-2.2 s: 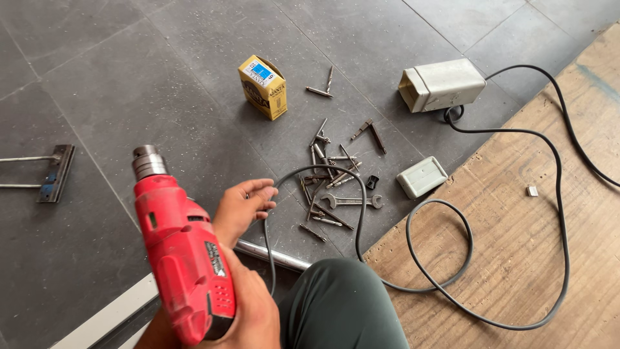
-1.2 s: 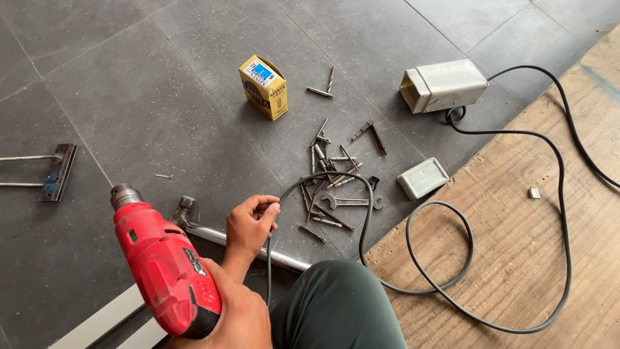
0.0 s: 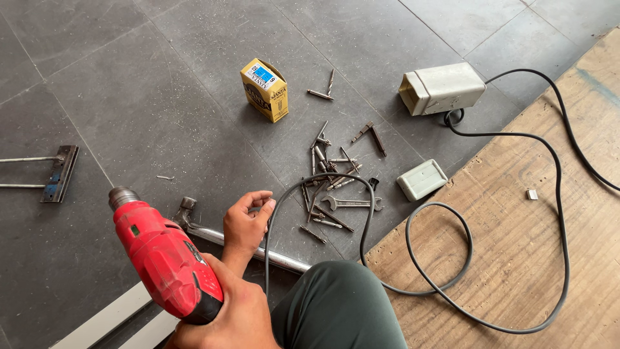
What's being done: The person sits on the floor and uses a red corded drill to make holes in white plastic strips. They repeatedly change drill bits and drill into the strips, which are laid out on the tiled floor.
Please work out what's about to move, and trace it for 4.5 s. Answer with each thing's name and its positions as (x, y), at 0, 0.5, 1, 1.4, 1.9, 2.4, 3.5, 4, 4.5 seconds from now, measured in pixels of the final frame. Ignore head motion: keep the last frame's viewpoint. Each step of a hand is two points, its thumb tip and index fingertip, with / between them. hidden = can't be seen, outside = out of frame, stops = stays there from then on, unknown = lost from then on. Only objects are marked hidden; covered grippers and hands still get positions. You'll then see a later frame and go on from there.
red corded drill: (165, 260) (172, 246) (233, 160) (314, 136) (279, 105) (232, 113) outside outside outside
left hand: (271, 202)/(269, 195) (271, 201)/(269, 194) (242, 187)/(247, 179) (215, 189)/(217, 185) (227, 203)/(225, 201) (225, 204)/(223, 201) outside outside outside
right hand: (186, 328)/(190, 256) (190, 311)/(191, 260) (265, 209)/(256, 211) (324, 146)/(286, 125) (302, 142)/(262, 122) (262, 163)/(232, 149) outside outside outside

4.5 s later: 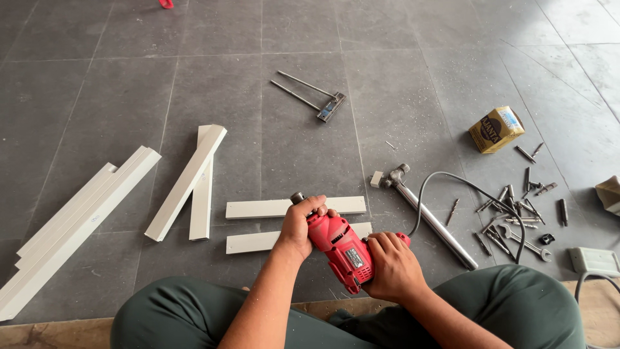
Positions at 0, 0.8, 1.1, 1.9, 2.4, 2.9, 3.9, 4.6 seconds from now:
thin dark drill bit: hidden hidden hidden hidden hidden (513, 194) (513, 194) (532, 189)
left hand: (322, 197)/(317, 210) (321, 200)/(317, 212) (323, 195)/(318, 208) (328, 202)/(324, 215) (357, 183)/(351, 192) (457, 179)/(452, 159) (487, 190)/(462, 148) (488, 190)/(463, 147)
right hand: (358, 277)/(365, 242) (365, 276)/(370, 252) (364, 271)/(368, 243) (398, 239)/(399, 213) (553, 192)/(547, 189) (577, 195)/(568, 192) (562, 178)/(570, 174) (548, 183)/(562, 181)

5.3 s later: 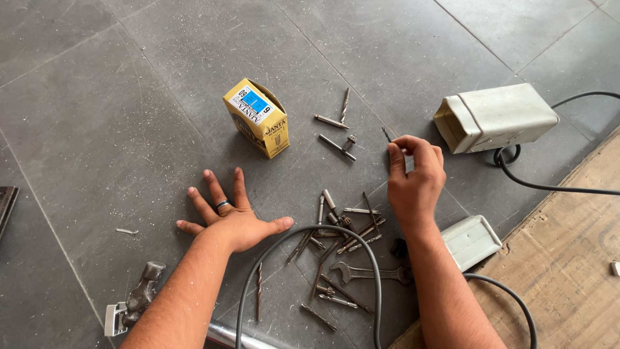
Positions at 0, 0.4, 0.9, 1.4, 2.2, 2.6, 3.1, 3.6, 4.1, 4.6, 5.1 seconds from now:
thin dark drill bit: (387, 137) (395, 140) (359, 157) (356, 161) (332, 180) (108, 302) outside outside outside outside outside
right hand: (388, 145)/(394, 143) (390, 145)/(393, 135) (356, 167)/(355, 160) (349, 171)/(350, 165) (312, 217)/(306, 212) outside outside outside outside outside outside

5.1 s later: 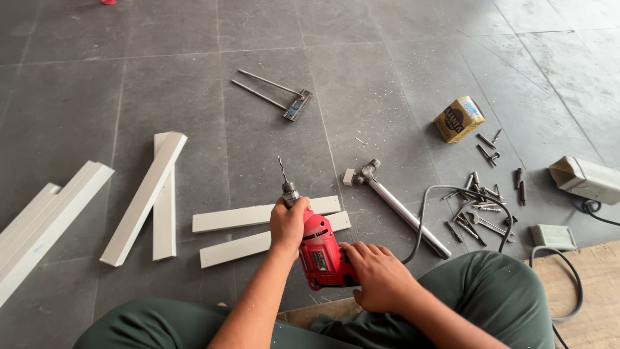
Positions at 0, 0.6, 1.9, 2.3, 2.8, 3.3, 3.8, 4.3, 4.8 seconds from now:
red corded drill: (319, 250) (306, 252) (307, 253) (348, 229) (408, 201) (396, 200) (366, 197) stops
thin dark drill bit: (282, 168) (247, 180) (243, 190) (275, 183) (348, 214) stops
left hand: (305, 200)/(305, 204) (282, 196)/(280, 207) (281, 207)/(279, 214) (302, 190)/(315, 201) (312, 232)/(314, 213) (313, 233)/(314, 215) (317, 234)/(314, 214) stops
right hand: (360, 293)/(344, 245) (347, 262)/(336, 242) (350, 267)/(337, 243) (360, 261)/(345, 224) (421, 221)/(398, 181) (413, 216)/(390, 182) (380, 219)/(370, 182) (390, 212)/(373, 184) (392, 209)/(370, 183)

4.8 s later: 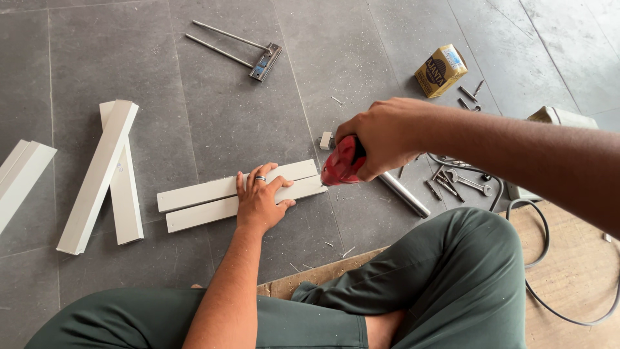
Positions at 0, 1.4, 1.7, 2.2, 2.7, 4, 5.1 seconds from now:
red corded drill: (343, 163) (344, 162) (352, 162) (324, 203) (301, 228) stops
thin dark drill bit: (322, 185) (324, 184) (325, 185) (265, 124) (240, 147) stops
left hand: (295, 206)/(290, 187) (295, 206)/(291, 187) (294, 206)/(291, 186) (266, 150)/(297, 154) (271, 159)/(272, 182) (284, 164)/(280, 177) (283, 165)/(277, 175)
right hand: (369, 177)/(345, 149) (368, 178)/(341, 147) (376, 180)/(348, 145) (334, 240)/(342, 199) (315, 258)/(323, 202) (321, 264)/(325, 203) (319, 266)/(322, 206)

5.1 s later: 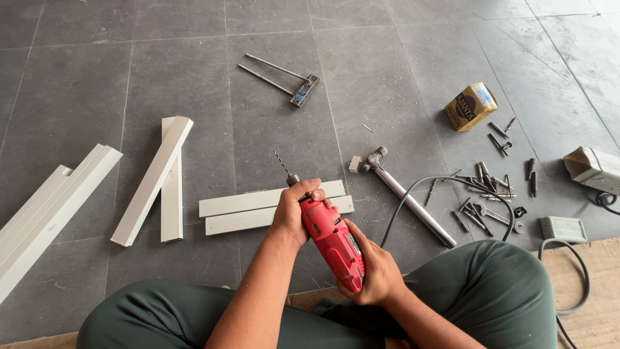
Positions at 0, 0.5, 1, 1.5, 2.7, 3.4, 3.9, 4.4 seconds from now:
red corded drill: (332, 240) (334, 237) (333, 238) (349, 232) (411, 183) (456, 173) (473, 169) (446, 171)
thin dark drill bit: (282, 163) (275, 164) (292, 151) hidden hidden hidden hidden (502, 189)
left hand: (317, 179)/(311, 188) (310, 178)/(305, 187) (317, 178)/(313, 190) (335, 168)/(347, 173) (329, 201)/(323, 208) (392, 176)/(388, 186) (446, 148)/(449, 156) (408, 152)/(413, 159)
right hand: (342, 279)/(350, 221) (341, 269)/(355, 220) (340, 270)/(353, 218) (348, 260)/(370, 213) (402, 227)/(426, 181) (441, 209)/(447, 182) (458, 202)/(464, 178) (437, 203)/(445, 178)

